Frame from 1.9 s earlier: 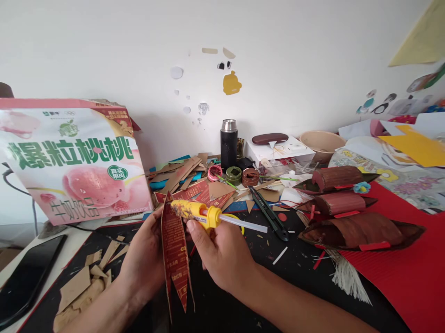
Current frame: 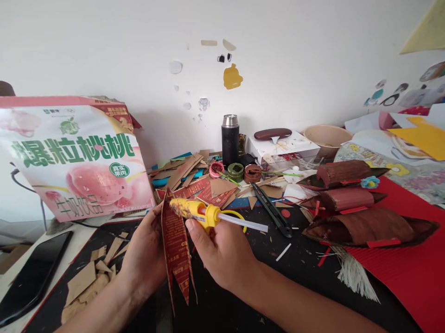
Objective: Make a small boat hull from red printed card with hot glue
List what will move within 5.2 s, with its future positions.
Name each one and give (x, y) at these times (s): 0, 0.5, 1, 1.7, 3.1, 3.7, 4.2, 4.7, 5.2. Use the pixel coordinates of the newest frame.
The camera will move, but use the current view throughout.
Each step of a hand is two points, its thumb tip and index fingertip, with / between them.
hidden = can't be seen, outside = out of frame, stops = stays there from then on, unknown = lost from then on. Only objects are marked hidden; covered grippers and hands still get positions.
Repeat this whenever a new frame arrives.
left hand: (171, 209)/(183, 199) (170, 207)/(182, 200) (170, 207)/(183, 198) (172, 208)/(184, 196) (171, 208)/(185, 194) (169, 206)/(182, 191) stops
right hand: (187, 223)/(193, 238) (185, 226)/(191, 235) (186, 224)/(183, 222) (186, 224)/(186, 227) (188, 223)/(188, 235) unknown

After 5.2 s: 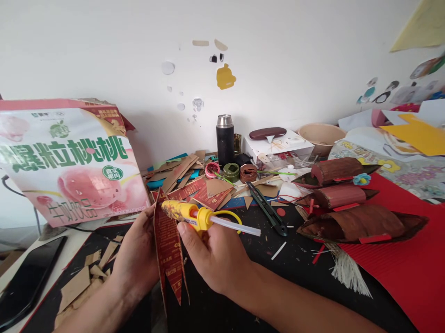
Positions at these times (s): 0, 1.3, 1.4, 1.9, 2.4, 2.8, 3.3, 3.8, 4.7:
left hand: (167, 210)/(178, 192) (165, 209)/(177, 192) (163, 208)/(176, 191) (164, 207)/(177, 192) (165, 211)/(177, 195) (167, 211)/(180, 199) (166, 212)/(180, 200) (160, 202)/(172, 192) (160, 201)/(176, 196)
right hand: (180, 225)/(179, 229) (179, 226)/(180, 230) (178, 228)/(179, 232) (178, 229)/(180, 239) (180, 226)/(177, 228) (183, 221)/(183, 231) (184, 219)/(185, 231) unknown

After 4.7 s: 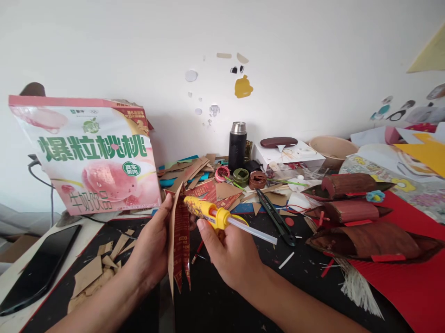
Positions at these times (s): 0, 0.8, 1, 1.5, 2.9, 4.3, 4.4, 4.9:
red printed card boat hull: (179, 237) (180, 239) (180, 240) (179, 240) (179, 240) (163, 218) (145, 207) (134, 202)
yellow hot glue gun: (209, 213) (206, 216) (206, 217) (203, 220) (203, 221) (215, 207) (205, 221) (171, 280)
left hand: (176, 199)/(190, 196) (174, 200)/(191, 196) (174, 200)/(192, 194) (172, 198)/(192, 192) (174, 200)/(192, 195) (151, 187)/(167, 188) (126, 178)/(145, 178) (105, 171)/(131, 173)
right hand: (200, 220)/(198, 220) (198, 225)/(200, 227) (197, 225)/(201, 228) (194, 228)/(198, 227) (193, 228)/(201, 229) (205, 217)/(207, 222) (195, 230)/(201, 230) (176, 290)/(181, 268)

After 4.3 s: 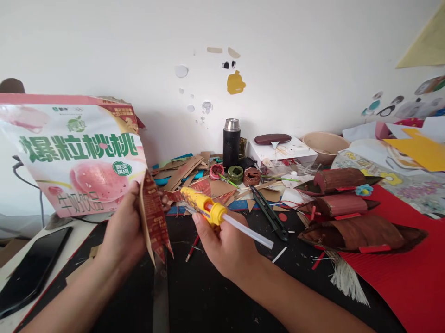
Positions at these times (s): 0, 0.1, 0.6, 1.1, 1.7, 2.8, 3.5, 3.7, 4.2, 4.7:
red printed card boat hull: (155, 217) (136, 207) (124, 203) (139, 213) (149, 230) (171, 268) (176, 271) (179, 271) (172, 254) (179, 226)
yellow hot glue gun: (206, 205) (196, 219) (166, 278) (158, 301) (158, 311) stops
left hand: (142, 186)/(158, 187) (115, 178)/(135, 178) (92, 172)/(119, 173) (125, 174)/(138, 180) (147, 185)/(159, 193) (191, 210)/(199, 230) (190, 214)/(203, 230) (189, 215)/(201, 227) (174, 206)/(184, 205) (163, 193)/(174, 194)
right hand: (196, 215)/(199, 220) (187, 228)/(193, 229) (169, 288)/(174, 266) (158, 322)/(163, 277) (163, 282)/(168, 265) (190, 211)/(192, 220) (189, 212)/(193, 219) (189, 212)/(194, 218) (199, 200)/(203, 223) (183, 219)/(187, 223)

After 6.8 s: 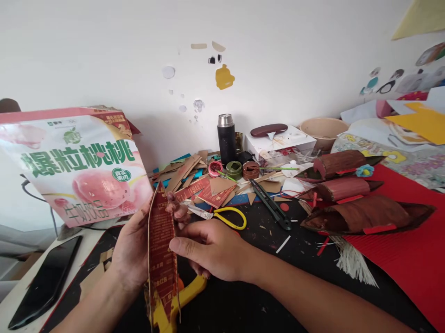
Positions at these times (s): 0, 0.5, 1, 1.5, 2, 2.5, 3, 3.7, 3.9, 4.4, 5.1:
red printed card boat hull: (162, 250) (162, 253) (175, 245) (176, 249) (175, 253) (175, 253) (174, 253) (172, 249) stops
left hand: (164, 200)/(163, 201) (165, 203)/(163, 203) (169, 201)/(174, 204) (171, 196)/(175, 207) (171, 201)/(174, 207) (170, 201)/(174, 207) (168, 200)/(168, 207) (168, 200)/(169, 205) stops
right hand: (167, 244)/(184, 261) (164, 250)/(181, 263) (174, 246)/(189, 259) (176, 250)/(192, 259) (175, 253)/(193, 262) (174, 255)/(192, 262) (168, 257)/(183, 265) (168, 257)/(176, 265) (170, 255)/(176, 265) (170, 255)/(176, 264) (171, 256)/(181, 265)

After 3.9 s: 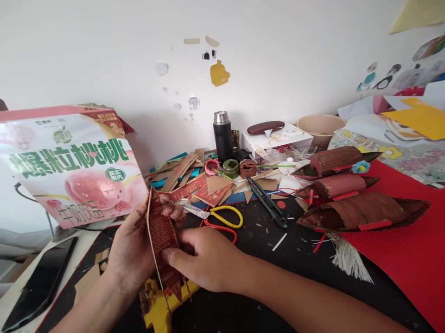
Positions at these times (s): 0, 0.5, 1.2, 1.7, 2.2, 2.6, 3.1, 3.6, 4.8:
right hand: (163, 256)/(169, 265) (164, 255)/(170, 264) (165, 257)/(175, 266) (165, 257)/(177, 265) stops

